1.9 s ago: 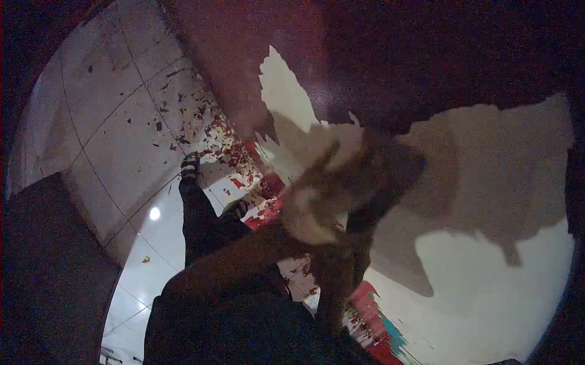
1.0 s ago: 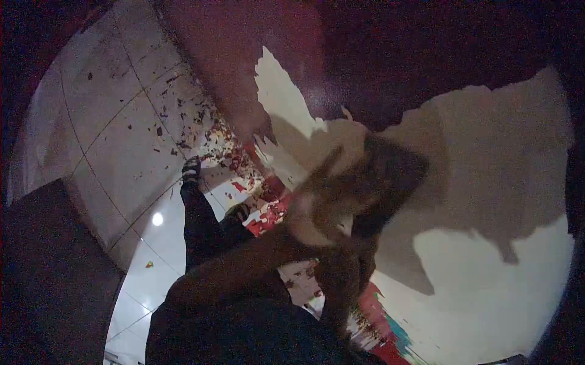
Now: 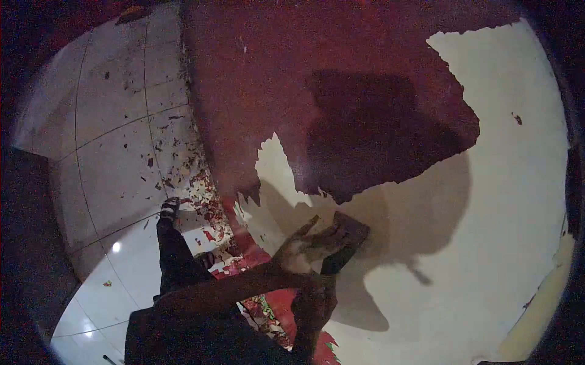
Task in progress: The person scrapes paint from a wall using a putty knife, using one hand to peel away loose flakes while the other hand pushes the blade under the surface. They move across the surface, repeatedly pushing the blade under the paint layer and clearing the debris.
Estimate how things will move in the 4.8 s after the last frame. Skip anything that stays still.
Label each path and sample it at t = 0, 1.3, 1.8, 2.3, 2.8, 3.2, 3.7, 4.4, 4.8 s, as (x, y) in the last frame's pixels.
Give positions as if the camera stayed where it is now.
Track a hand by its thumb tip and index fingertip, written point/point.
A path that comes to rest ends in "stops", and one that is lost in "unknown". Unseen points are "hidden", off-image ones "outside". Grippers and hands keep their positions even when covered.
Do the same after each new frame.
wide metal putty knife: (340, 253) (352, 251) (353, 253) (354, 252) (359, 247) (362, 243) (348, 255) (330, 230) (332, 251)
left hand: (332, 255)/(338, 224) (340, 272)/(357, 229) (344, 274)/(364, 230) (346, 269)/(362, 227) (355, 267)/(368, 221) (354, 271)/(366, 222) (341, 269)/(351, 224) (329, 251)/(334, 212) (325, 256)/(330, 220)
right hand: (302, 279)/(309, 273) (308, 284)/(311, 275) (316, 282)/(312, 283) (314, 278)/(315, 281) (324, 291)/(339, 282) (317, 280)/(329, 274) (312, 277)/(317, 277) (307, 275)/(310, 273) (301, 279)/(306, 273)

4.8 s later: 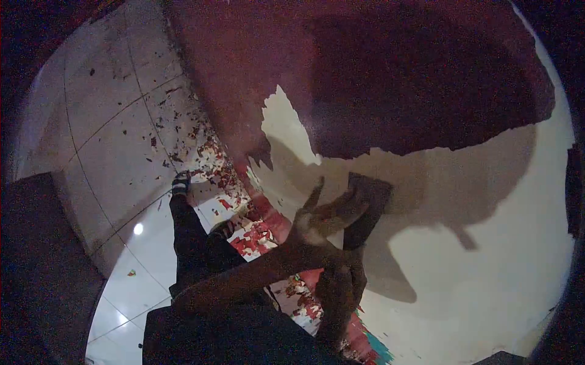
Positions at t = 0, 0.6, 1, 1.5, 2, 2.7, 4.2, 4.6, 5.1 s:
wide metal putty knife: (360, 224) (351, 210) (351, 221) (337, 193) (333, 198) (335, 215) (319, 198) (320, 201) (334, 210)
left hand: (352, 231)/(356, 187) (351, 227)/(353, 179) (346, 249)/(354, 207) (337, 220)/(336, 174) (334, 226)/(334, 178) unknown
right hand: (326, 257)/(330, 249) (321, 245)/(329, 237) (315, 257)/(326, 242) (316, 241)/(313, 232) (309, 243)/(310, 234) (311, 250)/(310, 238) (294, 238)/(300, 229) (288, 234)/(295, 225) (306, 246)/(314, 238)

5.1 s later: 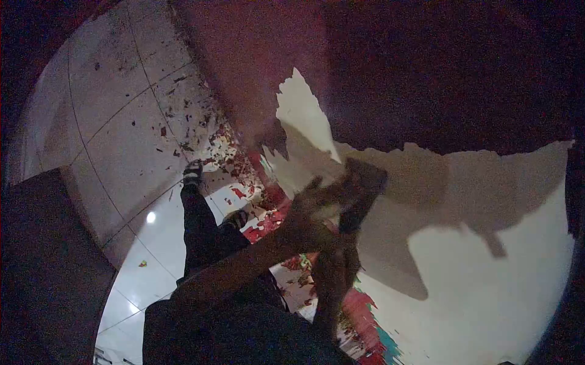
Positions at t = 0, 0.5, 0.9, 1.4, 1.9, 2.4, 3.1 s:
wide metal putty knife: (356, 208) (362, 188) (403, 231) (406, 214) (393, 203) (398, 214) (401, 223)
left hand: (353, 232)/(358, 186) (369, 214)/(375, 161) (395, 245)/(413, 194) (404, 233)/(416, 177) (385, 252)/(399, 191) (389, 256)/(406, 195) (396, 235)/(404, 189)
right hand: (325, 246)/(333, 236) (335, 242)/(343, 232) (367, 262)/(362, 253) (374, 264)/(374, 249) (359, 266)/(367, 249) (367, 265)/(368, 249) (371, 266)/(370, 252)

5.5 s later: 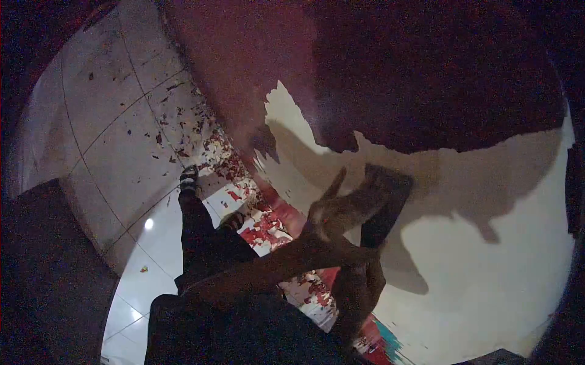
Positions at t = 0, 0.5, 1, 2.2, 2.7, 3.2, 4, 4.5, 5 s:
wide metal putty knife: (379, 221) (369, 205) (367, 206) (366, 194) (368, 217) (363, 210) (313, 161) (334, 204) (349, 238)
right hand: (352, 255)/(351, 246) (343, 247)/(343, 238) (343, 248)/(343, 245) (339, 238)/(339, 231) (341, 251)/(343, 239) (336, 240)/(339, 228) (304, 207)/(306, 195) (311, 284)/(318, 270) (315, 292)/(318, 280)

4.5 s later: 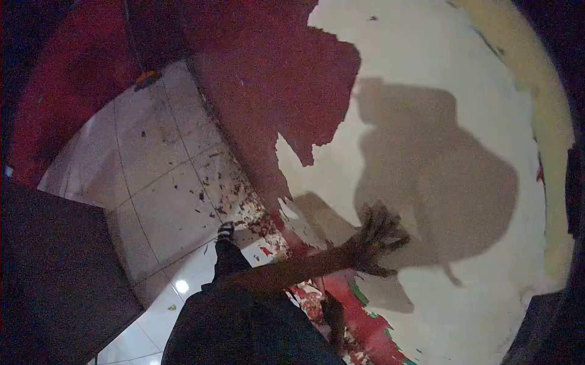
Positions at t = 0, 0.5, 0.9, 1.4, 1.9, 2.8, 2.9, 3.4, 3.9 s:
wide metal putty knife: (320, 206) (338, 236) (352, 258) (320, 193) (316, 190) (313, 187) (319, 180) (320, 182) (320, 186)
left hand: (385, 251)/(387, 225) (363, 151)/(329, 129) (308, 147)/(293, 132) (312, 196)/(324, 189) (306, 187)/(316, 175) (304, 178)/(314, 172) (304, 178)/(314, 172) (314, 177)/(320, 169) (311, 176)/(321, 172)
right hand: (321, 302)/(328, 290) (324, 308)/(328, 299) (333, 287)/(331, 283) (306, 216)/(309, 211) (300, 208)/(294, 209) (300, 204)/(296, 201) (299, 199)/(294, 197) (302, 201)/(299, 198) (302, 203)/(298, 202)

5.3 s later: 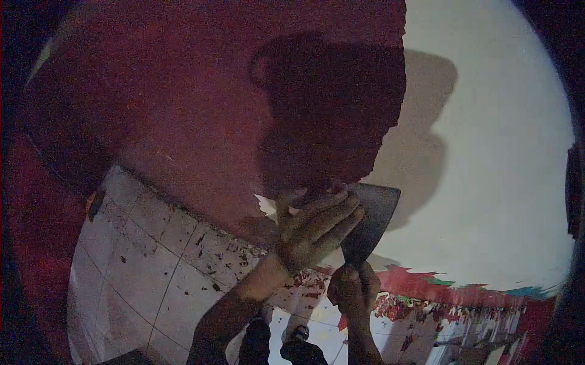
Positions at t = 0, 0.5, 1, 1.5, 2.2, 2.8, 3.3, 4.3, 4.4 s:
wide metal putty knife: (363, 237) (363, 240) (364, 239) (367, 239) (371, 235) (375, 229) (372, 232) (378, 237) (378, 224)
left hand: (340, 237)/(355, 219) (343, 240)/(360, 221) (342, 235)/(357, 219) (345, 237)/(359, 220) (349, 230)/(360, 212) (353, 219)/(370, 197) (351, 225)/(368, 207) (356, 222)/(373, 206) (353, 218)/(373, 202)
right hand: (342, 287)/(335, 277) (352, 273)/(339, 275) (356, 271)/(341, 278) (357, 278)/(345, 278) (361, 271)/(343, 274) (337, 277)/(345, 271) (361, 273)/(346, 273) (368, 278)/(353, 275) (369, 269)/(350, 268)

